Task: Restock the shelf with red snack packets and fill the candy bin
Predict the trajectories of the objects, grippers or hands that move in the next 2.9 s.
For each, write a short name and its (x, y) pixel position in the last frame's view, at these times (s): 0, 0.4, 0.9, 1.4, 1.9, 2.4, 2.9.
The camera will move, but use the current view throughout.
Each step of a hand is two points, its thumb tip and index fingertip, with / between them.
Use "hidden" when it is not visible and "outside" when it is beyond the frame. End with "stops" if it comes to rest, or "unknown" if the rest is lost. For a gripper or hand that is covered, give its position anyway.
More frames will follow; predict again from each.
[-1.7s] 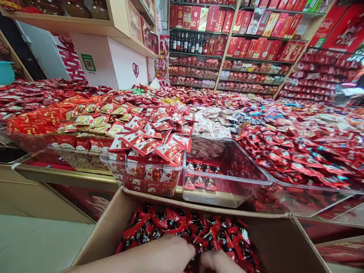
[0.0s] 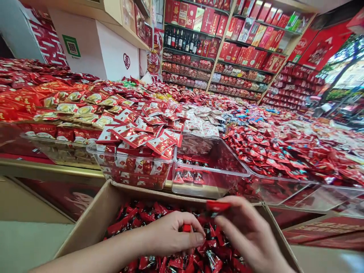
red and black wrapped candy: (216, 209) (205, 154) hidden hidden hidden hidden hidden
red and black wrapped candy: (187, 229) (188, 241) (186, 249) (186, 247) (190, 223) (202, 218) (196, 216)
left hand: (204, 236)/(204, 239) (198, 266)/(199, 249) outside/(198, 256) outside/(196, 250) (194, 243)/(198, 209) (196, 212)/(195, 217) (200, 227)/(197, 212)
right hand: (213, 221)/(213, 210) (205, 158)/(207, 150) unknown

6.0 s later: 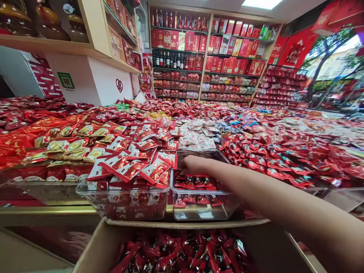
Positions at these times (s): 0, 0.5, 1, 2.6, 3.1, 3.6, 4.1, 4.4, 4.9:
red and black wrapped candy: hidden hidden hidden hidden hidden hidden (205, 263) (206, 254) (203, 249)
right hand: (183, 174)/(185, 172) outside outside (196, 173)/(196, 171) (189, 178)/(191, 176) (188, 172)/(190, 171) outside/(217, 268) (215, 262)/(218, 259) (211, 270)/(213, 260)

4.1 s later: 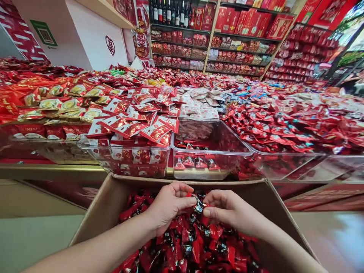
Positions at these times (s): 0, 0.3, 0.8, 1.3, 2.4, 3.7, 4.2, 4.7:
red and black wrapped candy: (198, 205) (199, 200) (197, 196) (229, 152) (196, 147) hidden hidden hidden
left hand: (198, 199)/(192, 191) (199, 197)/(195, 193) (201, 200)/(194, 201) (198, 200)/(197, 211) (196, 244)/(204, 242) (185, 242)/(181, 245) unknown
right hand: (205, 212)/(207, 209) (206, 204)/(209, 204) (202, 210)/(204, 204) (237, 169)/(238, 163) (200, 152)/(201, 150) (199, 149)/(200, 143) (199, 240)/(196, 240) (197, 230)/(198, 229)

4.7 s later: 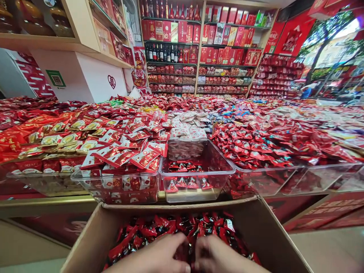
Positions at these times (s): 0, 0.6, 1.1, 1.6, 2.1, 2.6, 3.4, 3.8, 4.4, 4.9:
red and black wrapped candy: hidden (196, 239) (192, 249) (197, 150) hidden hidden hidden hidden hidden hidden
left hand: (186, 272)/(188, 252) (199, 245)/(199, 242) (197, 249)/(198, 250) (186, 231)/(190, 236) (196, 269)/(200, 271) outside outside outside (185, 272)/(189, 265) (194, 238)/(195, 236)
right hand: (196, 266)/(197, 264) (202, 232)/(201, 228) (197, 263)/(191, 253) (200, 155)/(202, 155) (199, 164)/(197, 164) (204, 173)/(201, 169) (195, 187)/(198, 190) outside/(206, 267) outside (201, 245)/(206, 244)

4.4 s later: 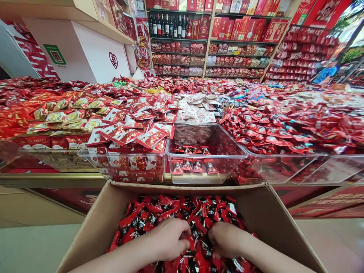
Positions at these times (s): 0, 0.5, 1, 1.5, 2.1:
red and black wrapped candy: hidden (198, 223) (195, 214) (191, 216) (185, 147)
left hand: (187, 244)/(191, 238) (198, 216)/(198, 214) (194, 209)/(186, 212) (190, 205)/(190, 218) (196, 236)/(194, 236)
right hand: (220, 256)/(217, 251) (204, 223)/(209, 222) (202, 209)/(207, 212) (204, 234)/(193, 225) (186, 153)/(185, 147)

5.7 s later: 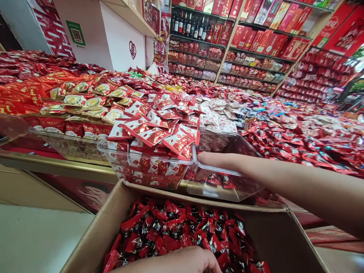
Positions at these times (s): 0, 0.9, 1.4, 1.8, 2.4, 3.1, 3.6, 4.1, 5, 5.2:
red and black wrapped candy: hidden hidden hidden (221, 240) (211, 231) (214, 240) (234, 233) hidden hidden hidden
right hand: (200, 177)/(199, 179) (211, 144)/(213, 147) outside/(210, 257) (219, 240)/(219, 238) (219, 242)/(214, 236) (220, 262)/(217, 232) (260, 252)/(241, 233) (242, 156)/(234, 156) (233, 194)/(235, 186) (234, 193)/(232, 184)

